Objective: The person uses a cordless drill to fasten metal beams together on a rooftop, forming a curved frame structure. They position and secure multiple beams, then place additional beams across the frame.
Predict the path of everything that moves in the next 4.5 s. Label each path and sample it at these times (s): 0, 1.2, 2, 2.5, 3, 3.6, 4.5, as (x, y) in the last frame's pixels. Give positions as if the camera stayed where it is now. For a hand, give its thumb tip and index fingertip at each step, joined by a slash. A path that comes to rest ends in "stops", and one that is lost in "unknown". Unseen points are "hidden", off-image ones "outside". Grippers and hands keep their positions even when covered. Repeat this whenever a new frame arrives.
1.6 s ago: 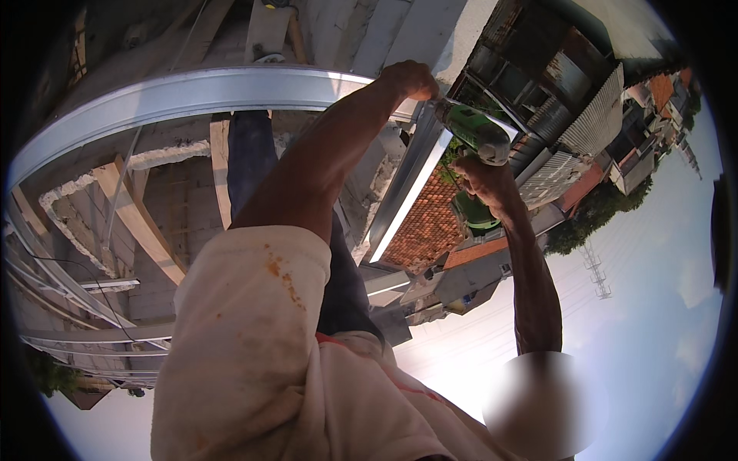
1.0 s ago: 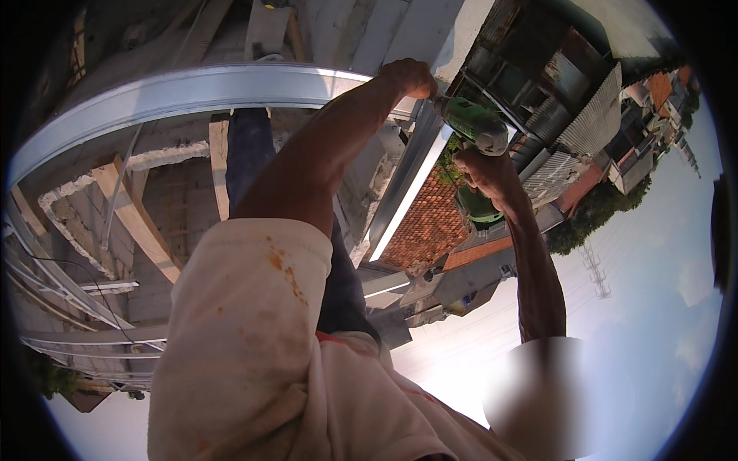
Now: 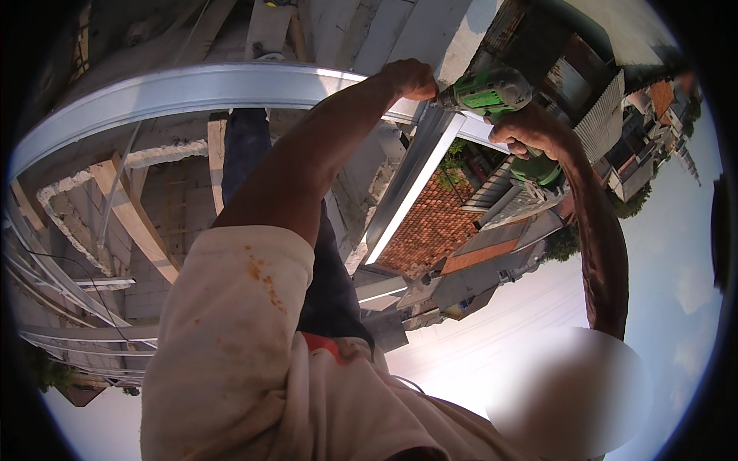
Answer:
green cordless drill: (500, 106) (509, 102) (505, 96) (484, 130) (427, 171) (438, 172) (403, 183)
left hand: (428, 88)/(420, 86) (417, 84)/(416, 86) (418, 82)/(419, 84) (433, 89)/(421, 86) (438, 96)/(409, 84) (429, 99)/(400, 87) (415, 98)/(427, 89)
right hand: (498, 140)/(494, 130) (491, 113)/(494, 105) (492, 126)/(495, 121) (458, 154)/(464, 142) (405, 175)/(425, 169) (419, 175)/(435, 172) (386, 198)/(415, 182)

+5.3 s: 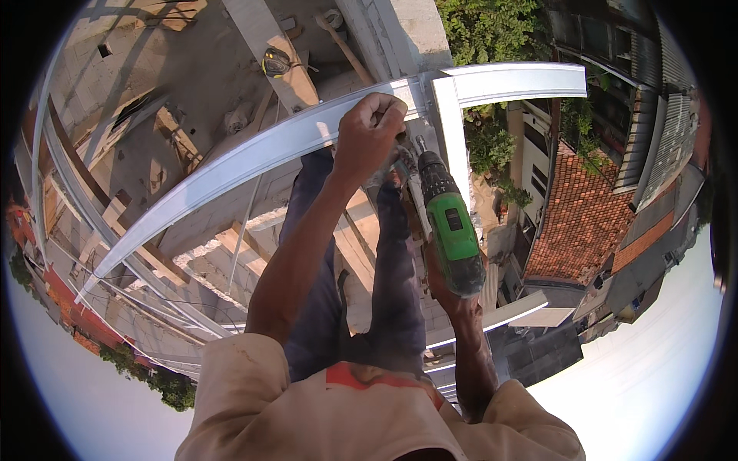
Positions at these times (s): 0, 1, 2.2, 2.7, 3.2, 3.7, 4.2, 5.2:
green cordless drill: (451, 228) (439, 245) (408, 261) (396, 241) (297, 241) (307, 234) (355, 184) (382, 151)
left hand: (399, 108)/(400, 107) (365, 136)/(382, 135) (385, 133)/(409, 133) (391, 335)/(391, 235) (307, 269)/(306, 193) (319, 247)/(327, 195) (388, 193)/(385, 172) (414, 162)/(404, 153)
right hand: (427, 253)/(443, 226) (416, 266)/(423, 249) (423, 249)/(428, 222) (391, 272)/(429, 212) (374, 284)/(385, 234) (412, 115)/(455, 76) (435, 108)/(452, 66) (433, 112)/(446, 71)

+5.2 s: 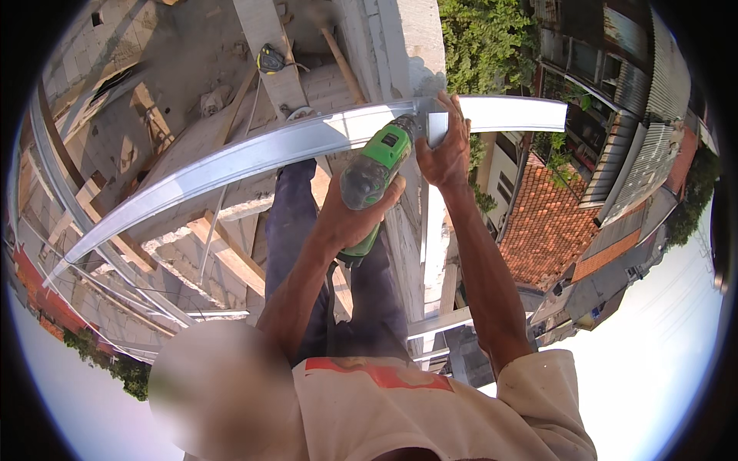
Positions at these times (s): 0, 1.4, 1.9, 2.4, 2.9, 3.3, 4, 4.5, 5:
green cordless drill: (375, 171) (387, 164) (376, 161) (371, 153) (372, 159) (366, 154) (366, 144) stops
left hand: (403, 186)/(393, 173) (395, 190)/(387, 163) (395, 185)/(384, 162) (393, 175)/(377, 178) (392, 177)/(378, 174) (388, 171)/(373, 177) (394, 166)/(386, 162) (385, 166)/(384, 155) (385, 168)/(383, 156)
right hand: (421, 133)/(440, 98) (414, 133)/(435, 98) (407, 132)/(430, 98) stops

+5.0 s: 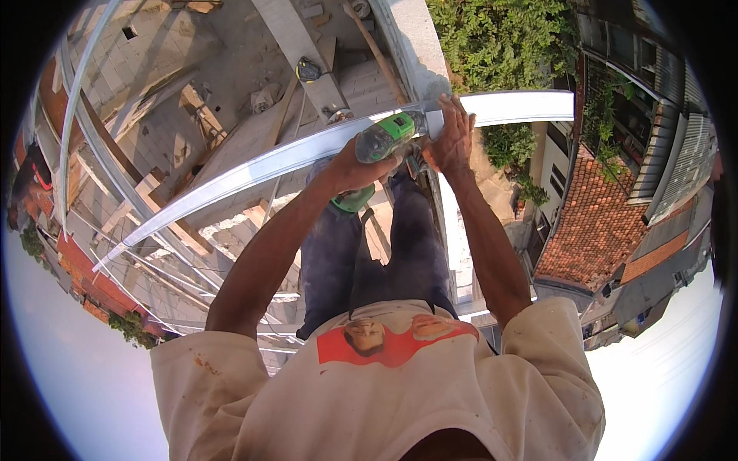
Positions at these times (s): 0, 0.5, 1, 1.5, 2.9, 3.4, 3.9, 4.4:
green cordless drill: (381, 143) (382, 147) (383, 149) (367, 131) (395, 161) (391, 159) (391, 160) (384, 154)
left hand: (397, 163)/(398, 153) (398, 166)/(394, 163) (408, 168)/(401, 159) (391, 141)/(387, 136) (411, 171)/(405, 165) (407, 169)/(403, 168) (408, 170)/(405, 160) (405, 166)/(401, 161)

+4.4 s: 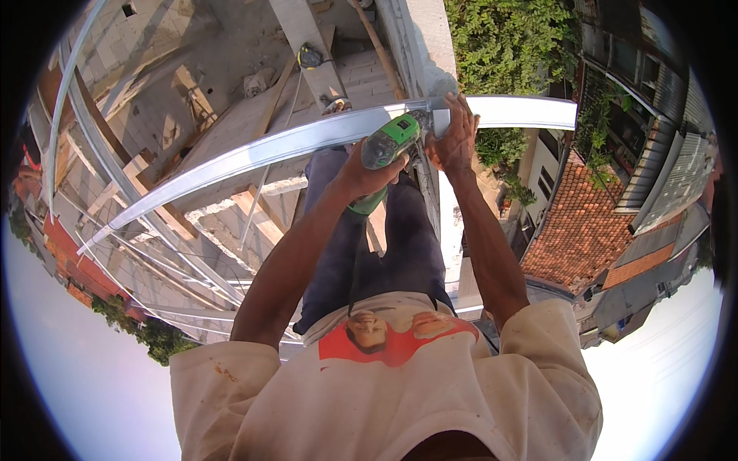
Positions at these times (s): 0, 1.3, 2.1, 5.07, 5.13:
green cordless drill: (386, 148) (374, 161) (363, 217) (321, 26) (324, 26)
left hand: (407, 161)/(402, 156) (395, 172)/(392, 162) (383, 223)/(383, 215) (307, 146)/(302, 120) (307, 149)/(305, 122)
right hand: (430, 128)/(445, 100) (443, 124)/(457, 92) (438, 172)/(455, 167) (324, 52)/(348, 32) (326, 45)/(350, 26)

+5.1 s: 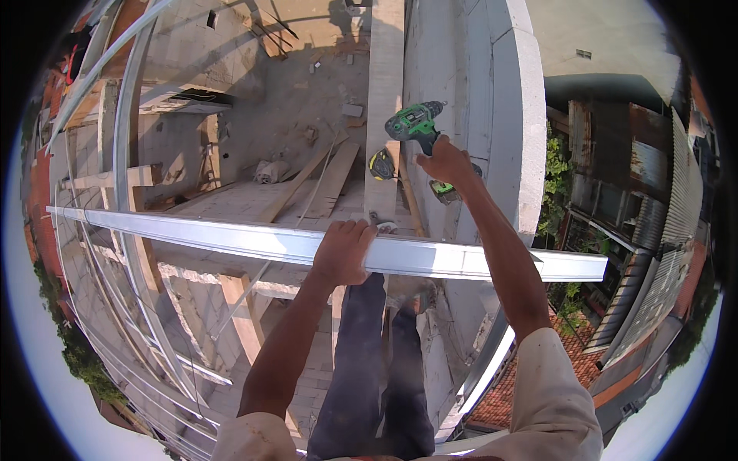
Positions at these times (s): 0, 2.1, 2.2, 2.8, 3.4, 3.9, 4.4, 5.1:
green cordless drill: (422, 137) (387, 90) (387, 91) (384, 90) (385, 97) stops
right hand: (419, 158)/(443, 149) (369, 110)/(396, 100) (368, 111)/(396, 100) (368, 115)/(399, 99) (388, 168)/(407, 145) (435, 226)/(458, 190) (430, 266)/(428, 225) (376, 124)/(397, 106)

